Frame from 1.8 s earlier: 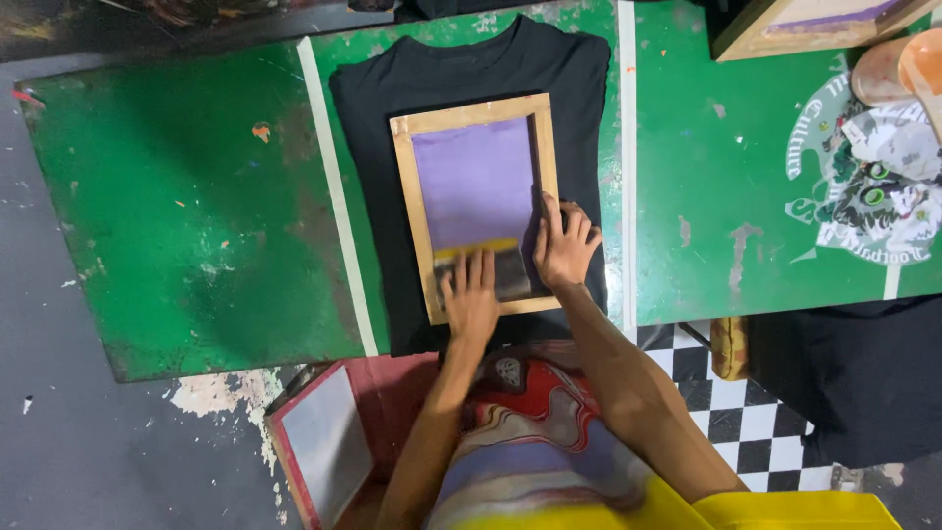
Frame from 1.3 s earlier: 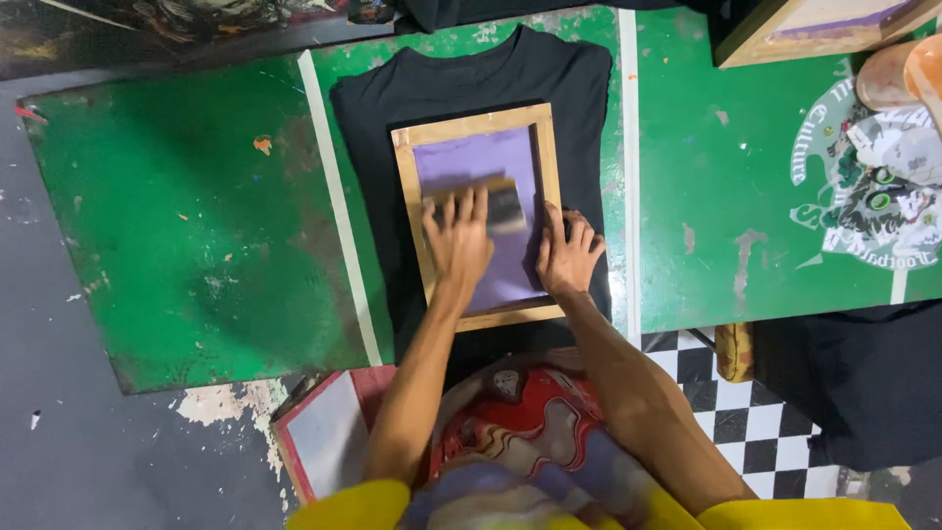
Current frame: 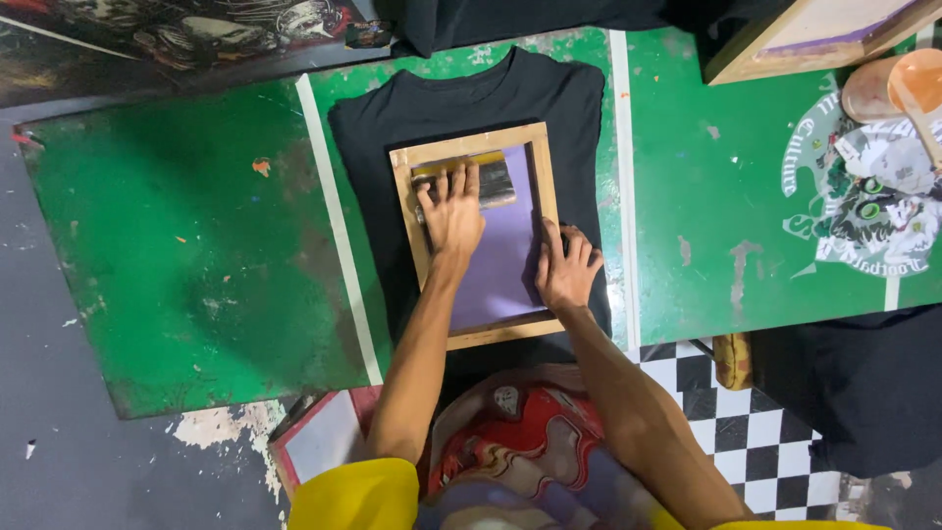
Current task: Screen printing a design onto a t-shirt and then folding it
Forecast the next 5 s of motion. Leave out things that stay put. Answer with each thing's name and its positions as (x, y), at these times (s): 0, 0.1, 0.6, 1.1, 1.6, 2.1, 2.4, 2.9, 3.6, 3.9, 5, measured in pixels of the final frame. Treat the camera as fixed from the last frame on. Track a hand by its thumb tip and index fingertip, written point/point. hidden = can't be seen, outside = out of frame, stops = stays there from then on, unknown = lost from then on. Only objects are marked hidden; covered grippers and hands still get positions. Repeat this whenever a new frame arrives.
yellow-bladed squeegee: (464, 183) (463, 191) (491, 323) (476, 189) (466, 191) (479, 283) (488, 307) (486, 315) (482, 348) stops
small wooden screen frame with purple mesh: (478, 236) (477, 236) (479, 238) (476, 237) (479, 233) (478, 236) (481, 235) (485, 244) (483, 252) (489, 259) (487, 246)
left hand: (469, 209)/(473, 163) (468, 218)/(471, 169) (491, 336)/(495, 296) (480, 214)/(485, 167) (465, 214)/(474, 171) (480, 289)/(488, 246) (476, 310)/(491, 263) (492, 308)/(489, 263) (468, 356)/(458, 334) (461, 356)/(455, 334) (462, 347)/(456, 327)
right hand: (542, 247)/(545, 219) (541, 247)/(544, 219) (543, 246)/(546, 218) (543, 247)/(544, 219) (544, 244)/(546, 218) (541, 245)/(543, 218) (542, 243)/(544, 215) (526, 327)/(540, 276) (545, 341)/(549, 316) (554, 347)/(561, 314) (550, 340)/(556, 315)

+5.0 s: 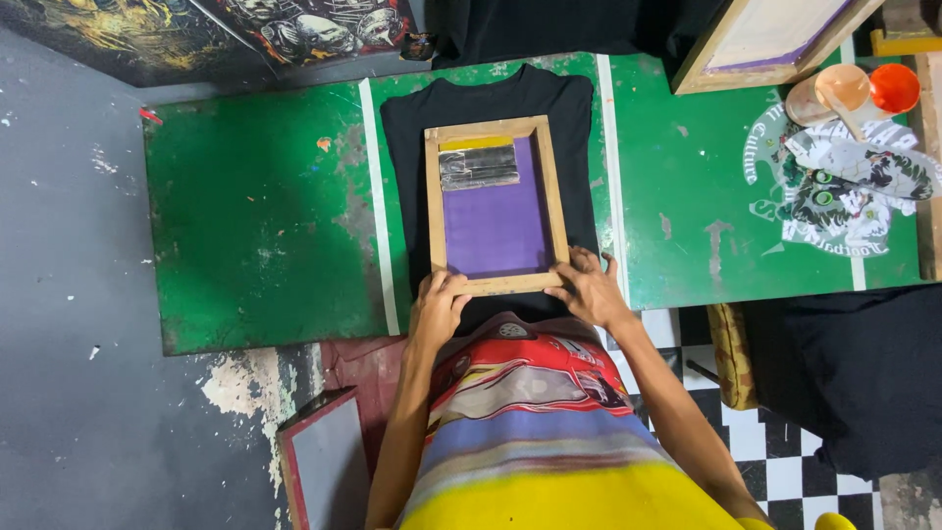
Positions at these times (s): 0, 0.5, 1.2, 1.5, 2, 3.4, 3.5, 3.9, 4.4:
yellow-bladed squeegee: (478, 163) (478, 163) (467, 159) (470, 154) (471, 158) (479, 252) (480, 269) (473, 174) (483, 244)
small wooden screen frame with purple mesh: (495, 206) (489, 207) (478, 201) stops
left hand: (469, 297)/(464, 279) (479, 293)/(465, 280) (468, 202)/(481, 151) (472, 178)/(485, 140) (479, 185)/(485, 145) (489, 267)/(495, 237) (489, 292)/(495, 256) (483, 201)/(488, 160) (494, 272)/(496, 230)
right hand: (547, 292)/(554, 274) (532, 296)/(538, 262) (538, 217)/(538, 195) stops

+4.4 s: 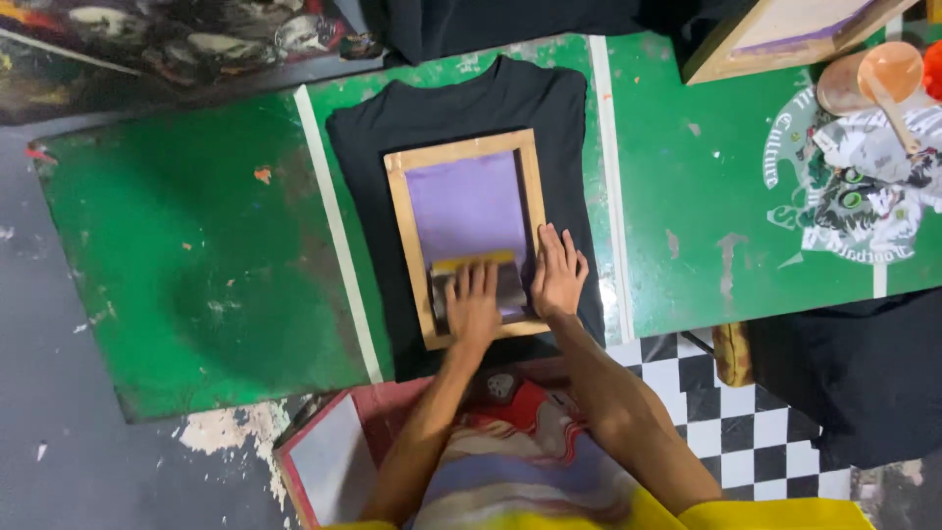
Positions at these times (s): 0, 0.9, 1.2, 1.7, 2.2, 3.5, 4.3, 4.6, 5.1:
yellow-bladed squeegee: (477, 283) (468, 241) (481, 322) (460, 190) (481, 327) (450, 214) stops
small wooden screen frame with purple mesh: (469, 238) (472, 237) (470, 236) (469, 235) (470, 236) (467, 245) (461, 271) (462, 278) (467, 267)
left hand: (491, 304)/(492, 263) (480, 251)/(484, 215) (492, 333)/(497, 296) (472, 214)/(474, 168) (493, 341)/(497, 301) (486, 341)/(455, 307) (463, 367)/(448, 345) (464, 370)/(449, 342) (468, 360)/(459, 336)
right hand: (541, 256)/(542, 227) (543, 254)/(546, 227) (543, 252)/(545, 223) (542, 253)/(544, 225) (541, 252)/(542, 223) (514, 294)/(526, 250) (530, 363)/(537, 334) stops

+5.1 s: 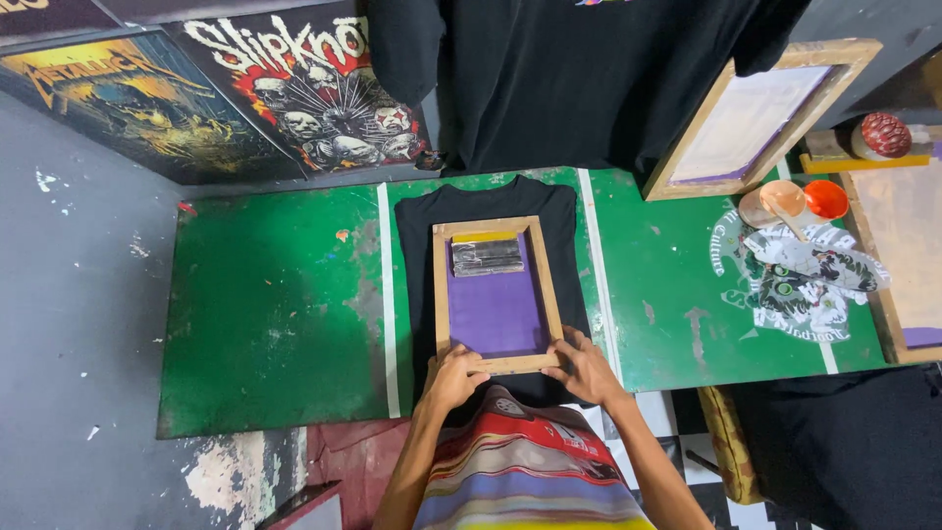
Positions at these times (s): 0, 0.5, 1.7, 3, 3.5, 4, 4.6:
yellow-bladed squeegee: (486, 255) (486, 255) (497, 250) (505, 322) (497, 267) (500, 274) (491, 266)
left hand: (489, 376)/(483, 358) (489, 372)/(481, 357) (496, 283)/(502, 246) (500, 351)/(511, 312) (498, 295)/(502, 260) (499, 296)/(507, 262) (497, 295)/(498, 256)
right hand: (543, 371)/(548, 353) (530, 372)/(539, 345) (548, 289)/(544, 278) (550, 290)/(544, 285) stops

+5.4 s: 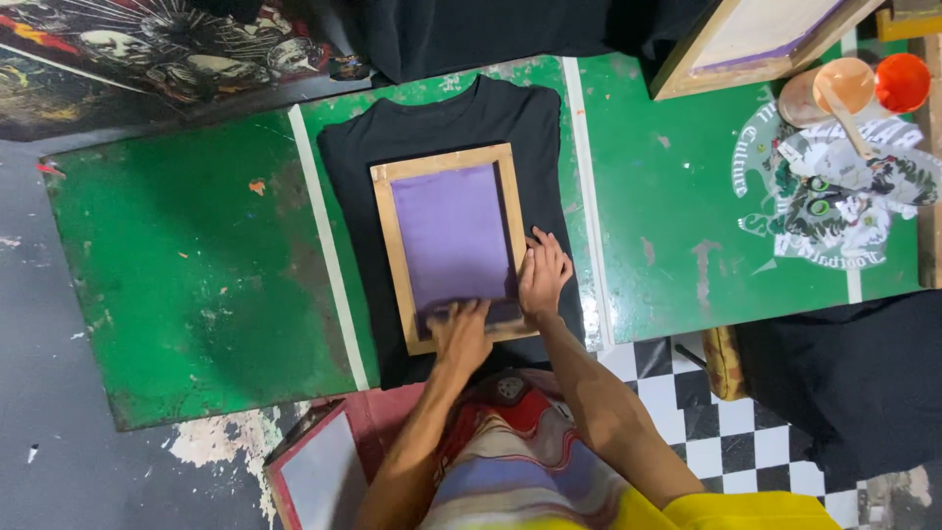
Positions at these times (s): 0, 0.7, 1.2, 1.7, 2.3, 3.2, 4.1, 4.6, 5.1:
yellow-bladed squeegee: (471, 315) (468, 297) (457, 205) (458, 199) (720, 176) stops
small wooden screen frame with purple mesh: (452, 247) (450, 250) (454, 249) (452, 254) (453, 253) (440, 280) (443, 255) (453, 271) (470, 286)
left hand: (488, 337)/(490, 298) (482, 315)/(477, 271) (463, 237)/(470, 189) (453, 270)/(453, 217) (443, 348)/(440, 328) (420, 366)/(418, 338) (440, 352)/(433, 338) (399, 274)/(378, 260) (410, 288)/(394, 280)
right hand: (530, 252)/(523, 245) (527, 253)/(521, 254) (531, 252)/(523, 247) (526, 257)/(521, 248) (503, 351)/(508, 322) (508, 364)/(518, 335) (500, 359)/(506, 329) (501, 270)/(532, 250) (519, 288)/(543, 270)

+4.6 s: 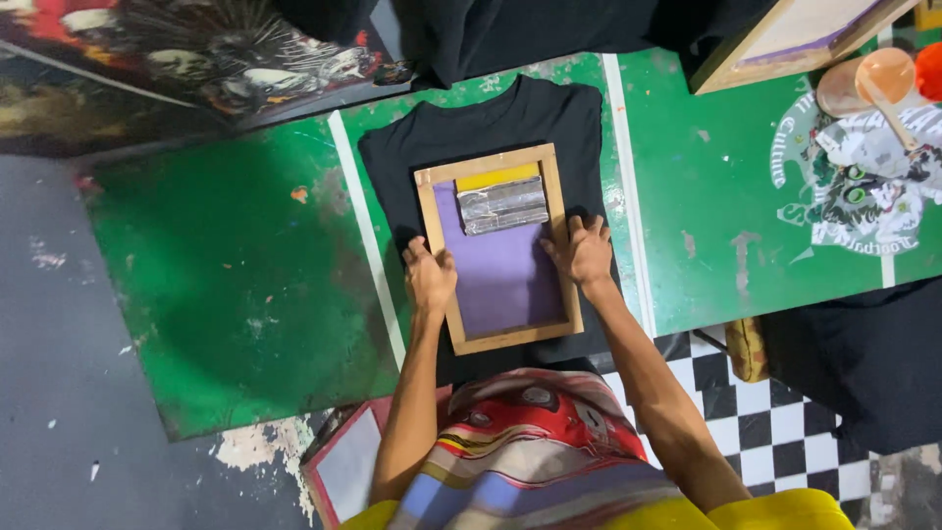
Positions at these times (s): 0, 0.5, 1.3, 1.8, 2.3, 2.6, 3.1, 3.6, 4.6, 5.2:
small wooden screen frame with purple mesh: (497, 249) (517, 261) (746, 220) (763, 202) (757, 175) stops
black t-shirt: (493, 231) (493, 231) (493, 231) (493, 231) (493, 231) (493, 231) (486, 203) (555, 259) outside outside
left hand: (445, 254)/(424, 241) (456, 266)/(440, 260) (677, 229)/(650, 222) (699, 207)/(670, 204) (654, 230)/(616, 223) (546, 246)/(521, 237) (425, 277)/(394, 267) (434, 271)/(421, 265) outside/(933, 262) outside
right hand: (543, 246)/(572, 226) (565, 261)/(586, 244) (785, 218)/(806, 211) (800, 198)/(817, 182) (731, 208)/(736, 190) (651, 222)/(658, 208) (590, 239)/(604, 239) (691, 303)/(691, 306) outside outside

